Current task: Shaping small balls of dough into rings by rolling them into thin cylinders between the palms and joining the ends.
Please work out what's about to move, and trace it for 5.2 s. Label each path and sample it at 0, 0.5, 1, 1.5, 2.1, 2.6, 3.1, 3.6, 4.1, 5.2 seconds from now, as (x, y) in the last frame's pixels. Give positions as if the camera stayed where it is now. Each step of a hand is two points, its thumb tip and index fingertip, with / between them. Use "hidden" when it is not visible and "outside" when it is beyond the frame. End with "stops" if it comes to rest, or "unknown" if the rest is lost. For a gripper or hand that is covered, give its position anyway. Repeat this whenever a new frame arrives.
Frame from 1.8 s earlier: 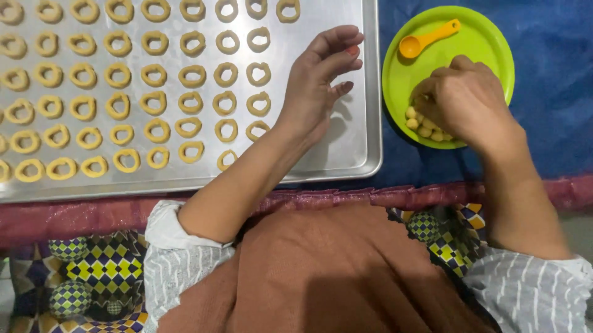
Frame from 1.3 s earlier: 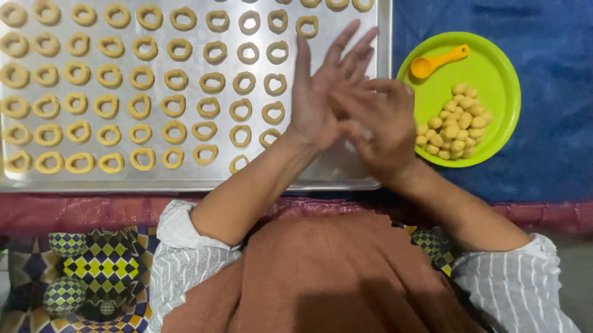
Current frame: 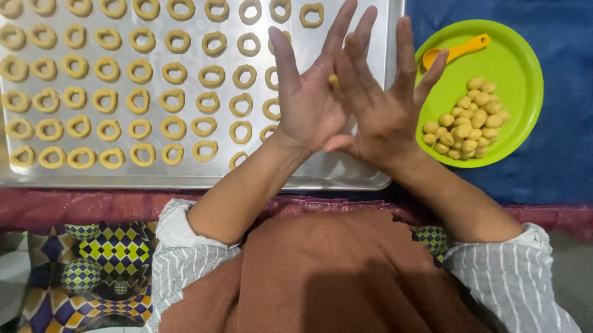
yellow dough piece: (334, 81) hidden hidden hidden (330, 97) (332, 100) (334, 103) hidden hidden (345, 101)
left hand: (268, 43)/(353, 7) (267, 39)/(354, 12) (268, 47)/(353, 10) (268, 34)/(361, 15) (267, 35)/(363, 14) (268, 35)/(357, 20) (273, 33)/(370, 19) (270, 34)/(363, 17) (276, 29)/(366, 17) (334, 44)/(385, 57)
right hand: (318, 147)/(335, 55) (311, 190)/(304, 111) (315, 169)/(309, 89) (320, 185)/(300, 106) (326, 160)/(318, 58) (310, 192)/(297, 118) (330, 146)/(340, 42) (313, 167)/(301, 94) (310, 186)/(299, 109) (354, 74)/(361, 71)

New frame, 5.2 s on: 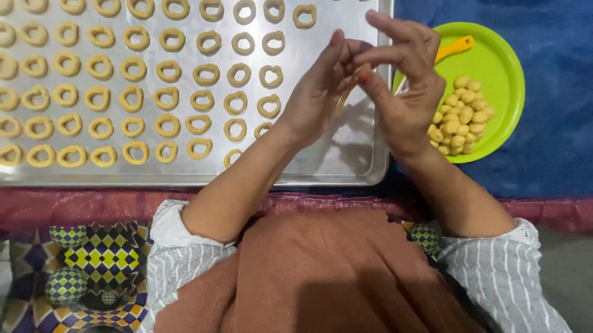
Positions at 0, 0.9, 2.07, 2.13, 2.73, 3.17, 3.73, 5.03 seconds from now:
yellow dough piece: (341, 100) (358, 48) outside outside outside (335, 7) (339, 25) (339, 25)
left hand: (330, 43)/(380, 56) (341, 39)/(337, 20) outside outside outside (330, 13)/outside (383, 87)/(392, 70) (379, 85)/(385, 71)
right hand: (350, 73)/(356, 70) (389, 47)/(387, 21) outside outside outside (412, 53)/(407, 47) (436, 129)/(427, 121) (412, 101)/(412, 76)

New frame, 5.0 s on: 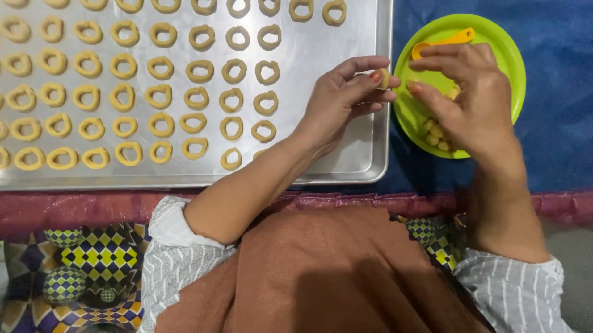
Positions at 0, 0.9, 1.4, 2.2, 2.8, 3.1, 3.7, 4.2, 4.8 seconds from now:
yellow dough piece: (382, 79) (327, 83) (326, 81) (325, 79) (323, 90) (322, 96) (326, 95) (330, 95) (317, 87)
left hand: (379, 79)/(385, 63) (268, 43)/outside (250, 42)/outside (258, 28)/(358, 2) (257, 34)/(352, 5) (260, 31)/(363, 7) (259, 35)/(349, 7) (262, 29)/(360, 6) (264, 30)/(360, 7)
right hand: (414, 96)/(414, 70) (310, 159)/(317, 58) (298, 177)/(304, 87) (311, 165)/(313, 71) (310, 168)/(306, 80) (320, 168)/(314, 79) (306, 170)/(303, 86) (319, 133)/(332, 40) (314, 153)/(313, 64)

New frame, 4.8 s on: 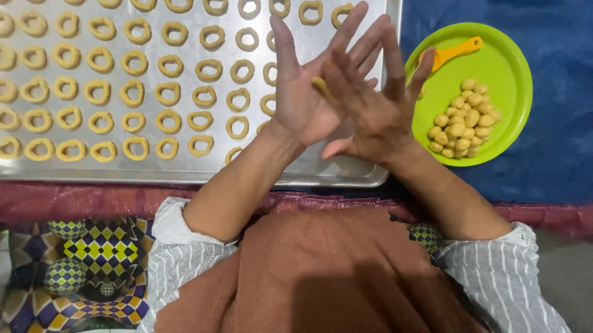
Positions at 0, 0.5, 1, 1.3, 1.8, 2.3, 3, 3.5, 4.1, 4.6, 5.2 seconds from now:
yellow dough piece: (322, 89) (325, 91) (331, 95) (335, 98) (342, 103) (399, 63) (381, 67) (405, 91) (389, 55) (394, 5) outside
left hand: (272, 33)/(366, 11) (273, 31)/(367, 10) (275, 30)/(369, 15) (274, 33)/(364, 15) (285, 34)/(384, 17) (369, 62)/(381, 69) (346, 37)/(344, 18) (360, 37)/(362, 20) (369, 14)/outside outside outside
right hand: (318, 154)/(319, 67) (314, 166)/(313, 78) (314, 177)/(306, 97) (307, 176)/(304, 94) (337, 130)/(339, 51) (387, 60)/(379, 47) (390, 70)/(390, 56) (394, 25)/(396, 2) outside outside outside

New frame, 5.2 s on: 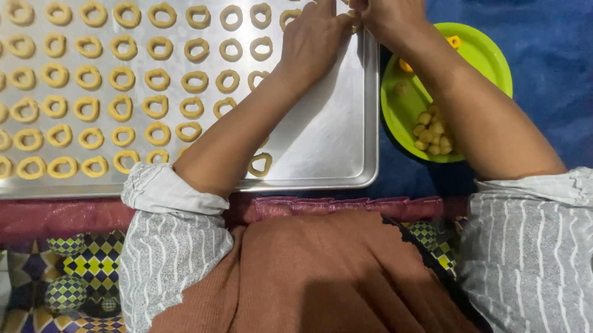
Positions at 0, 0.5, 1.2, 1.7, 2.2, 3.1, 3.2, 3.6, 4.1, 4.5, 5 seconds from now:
yellow dough piece: (354, 23) (337, 59) stops
yellow dough piece: (401, 89) (401, 89) hidden hidden hidden (298, 118) (299, 117) (304, 114) (304, 116) (304, 116) hidden
left hand: (347, 25)/(349, 24) (320, 28)/(317, 15) (251, 63)/(319, 33) (249, 69)/(326, 38) (246, 73)/(324, 36) (253, 64)/(341, 39) (247, 63)/(328, 39) (255, 65)/(332, 41) (253, 63)/(333, 41) (252, 66)/(328, 43) (253, 64)/(329, 46)
right hand: (362, 7)/(358, 5) (403, 57)/(399, 50) (307, 176)/(301, 110) (303, 194)/(294, 119) (297, 195)/(286, 123) (307, 185)/(300, 105) (299, 201)/(285, 130) (300, 173)/(298, 95) (300, 198)/(285, 128) (302, 174)/(295, 99) (301, 193)/(283, 122)

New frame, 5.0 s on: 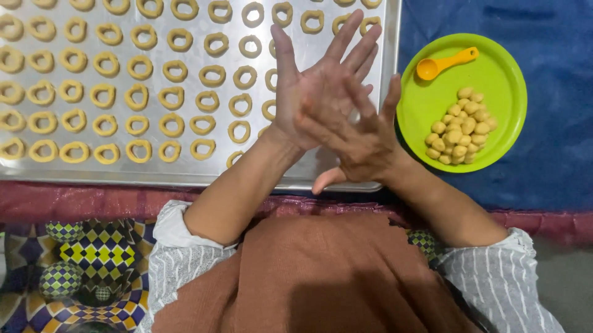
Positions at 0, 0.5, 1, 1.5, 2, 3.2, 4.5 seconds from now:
yellow dough piece: hidden hidden hidden hidden hidden (348, 69) (335, 37)
left hand: (271, 35)/(357, 17) (273, 42)/(357, 24) (279, 39)/(365, 21) (279, 38)/(363, 22) (280, 38)/(367, 23) (341, 45)/(369, 59) (331, 32)/(329, 21)
right hand: (311, 178)/(297, 102) (312, 169)/(309, 85) (312, 178)/(305, 99) (309, 183)/(299, 104) (313, 173)/(306, 88) (364, 51)/(362, 41) (347, 31)/(355, 4)

